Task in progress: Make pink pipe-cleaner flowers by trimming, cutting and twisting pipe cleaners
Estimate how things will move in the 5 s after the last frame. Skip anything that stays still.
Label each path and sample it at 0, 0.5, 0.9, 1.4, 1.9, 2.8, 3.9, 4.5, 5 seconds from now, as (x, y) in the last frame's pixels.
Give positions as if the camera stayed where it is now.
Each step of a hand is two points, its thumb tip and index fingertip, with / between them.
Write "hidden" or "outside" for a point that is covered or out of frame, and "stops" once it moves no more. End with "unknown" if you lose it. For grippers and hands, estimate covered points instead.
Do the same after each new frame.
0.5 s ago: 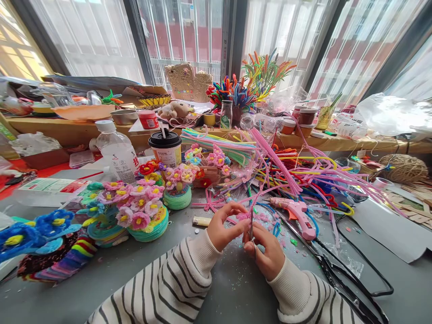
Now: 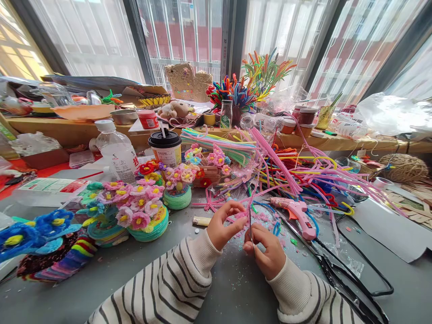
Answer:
pink pipe-cleaner flower: (242, 215) (241, 219) (243, 224) (245, 231) stops
left hand: (246, 220)/(245, 215) (245, 220)/(243, 217) (244, 217)/(240, 219) (245, 222)/(242, 223) stops
right hand: (245, 242)/(251, 252) (243, 239)/(256, 251) (240, 241)/(252, 251) (249, 247)/(238, 252) (250, 243)/(241, 256) (249, 247)/(239, 258) (248, 245)/(241, 259) (247, 244)/(245, 261) (248, 244)/(246, 261)

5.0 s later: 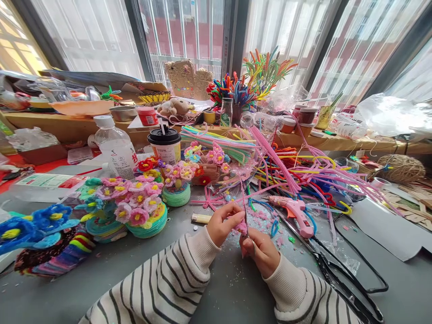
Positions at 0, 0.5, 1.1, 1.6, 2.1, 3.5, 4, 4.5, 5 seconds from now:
pink pipe-cleaner flower: (242, 228) (242, 228) (243, 230) (244, 235) (241, 232) (245, 240) (217, 212) (216, 214) (217, 216)
small silver scissors: (246, 228) (247, 227) (248, 226) (250, 228) (252, 228) (253, 225) (271, 218) (269, 220) (268, 221)
left hand: (244, 215)/(240, 222) (245, 215)/(241, 222) (246, 218)/(242, 225) (249, 221)/(244, 229) (244, 218)/(240, 225) (250, 228)/(245, 234) (221, 201)/(221, 209) (222, 202)/(219, 212) (223, 204)/(221, 214)
right hand: (246, 240)/(244, 258) (245, 239)/(245, 256) (248, 239)/(246, 254) (252, 239)/(243, 251) (254, 239)/(244, 250) (253, 237)/(251, 250) (285, 210)/(279, 239) (280, 212)/(278, 242) (273, 215)/(270, 237)

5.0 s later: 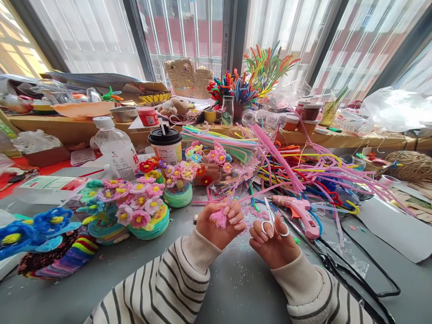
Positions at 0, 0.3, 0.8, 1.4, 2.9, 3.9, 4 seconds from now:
pink pipe-cleaner flower: (219, 218) (219, 218) (230, 217) (233, 218) (243, 219) stops
small silver scissors: (273, 222) (272, 222) (273, 221) (270, 224) (263, 222) (258, 227) (258, 226)
left hand: (226, 206)/(223, 216) (226, 207)/(223, 216) (231, 205)/(233, 209) (237, 208)/(241, 199) (253, 224)/(247, 206) (256, 227)/(247, 207) (254, 224)/(248, 208)
right hand: (278, 217)/(274, 239) (277, 218)/(276, 243) (278, 217)/(282, 246) (256, 229)/(261, 242) (253, 226)/(253, 243) (255, 228)/(254, 249) (256, 229)/(256, 248)

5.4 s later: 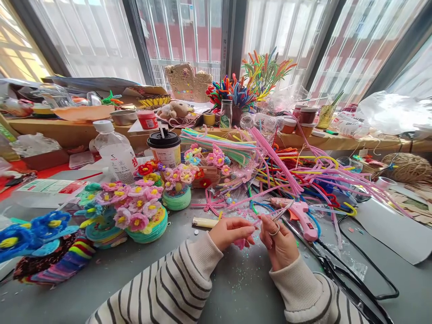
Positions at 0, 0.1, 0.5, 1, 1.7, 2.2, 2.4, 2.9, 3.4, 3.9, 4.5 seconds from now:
pink pipe-cleaner flower: (244, 238) (244, 228) (241, 215) (240, 212) (248, 225) (248, 224) stops
small silver scissors: (276, 219) (281, 218) (276, 217) (265, 223) (255, 233) stops
left hand: (255, 230)/(255, 232) (257, 235)/(253, 230) (250, 221)/(244, 215) (246, 219)/(239, 213) (251, 236)/(245, 224) (251, 231)/(243, 223) (249, 231)/(244, 223) (251, 230)/(243, 224) (250, 232)/(243, 225) (250, 231)/(244, 225) (246, 224)/(243, 223)
right hand: (264, 218)/(262, 223) (268, 216)/(265, 219) (270, 214)/(258, 216) (259, 234)/(247, 230) (246, 255)/(245, 249) (244, 246)/(258, 258) (245, 249)/(250, 256) (245, 246)/(261, 259) (248, 243)/(256, 256) (245, 247)/(251, 253) (248, 246)/(253, 256)

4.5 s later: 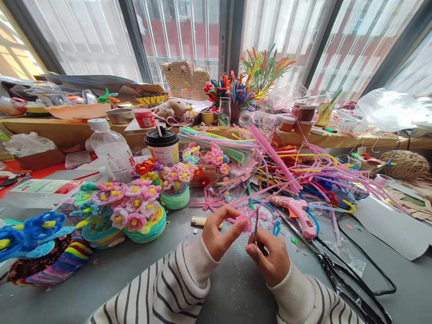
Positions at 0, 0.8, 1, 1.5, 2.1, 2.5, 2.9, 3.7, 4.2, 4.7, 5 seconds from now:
pink pipe-cleaner flower: (244, 221) (242, 220) (236, 213) (230, 209) (228, 204) (227, 200) (236, 207) (242, 215) (250, 221) (247, 220) (246, 221)
left hand: (245, 223)/(242, 222) (243, 218)/(240, 221) (232, 204)/(236, 218) (227, 199)/(229, 216) (224, 198)/(230, 207) (221, 197)/(230, 202) (232, 204)/(234, 201) (248, 224)/(244, 211) (249, 222)/(248, 217) (246, 220)/(243, 217) (247, 220)/(243, 219)
right hand: (247, 244)/(252, 254) (245, 239)/(256, 256) (245, 241)/(250, 256) (246, 239)/(247, 254) (246, 239)/(247, 254) (246, 239)/(247, 254) (247, 237)/(247, 253) (248, 233)/(250, 247) (250, 237)/(247, 245) (244, 244)/(247, 252) (244, 242)/(253, 254)

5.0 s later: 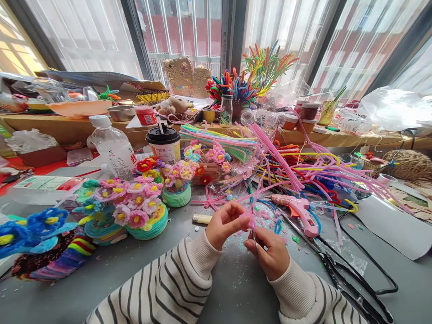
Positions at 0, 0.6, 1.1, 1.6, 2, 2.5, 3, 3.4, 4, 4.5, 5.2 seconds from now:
pink pipe-cleaner flower: (248, 219) (251, 226) (251, 228) (250, 228) (249, 229) (249, 230) (248, 225) (245, 224) (247, 230) (247, 230) (242, 236)
left hand: (250, 218)/(245, 217) (250, 220)/(245, 219) (251, 222)/(246, 221) (252, 223)/(245, 219) (252, 224)/(246, 221) (252, 227)/(246, 222) (251, 224)/(244, 218) (252, 228)/(242, 219) (255, 234)/(244, 225) (253, 229)/(244, 224) (244, 219)/(238, 226)
right hand: (246, 240)/(254, 252) (244, 242)/(254, 252) (247, 245)/(252, 254) (248, 244)/(250, 256) (249, 246)/(250, 257) (246, 248)/(253, 258) (256, 245)/(242, 249) (253, 251)/(244, 258) (255, 239)/(245, 261) (252, 243)/(249, 260) (253, 250)/(247, 260)

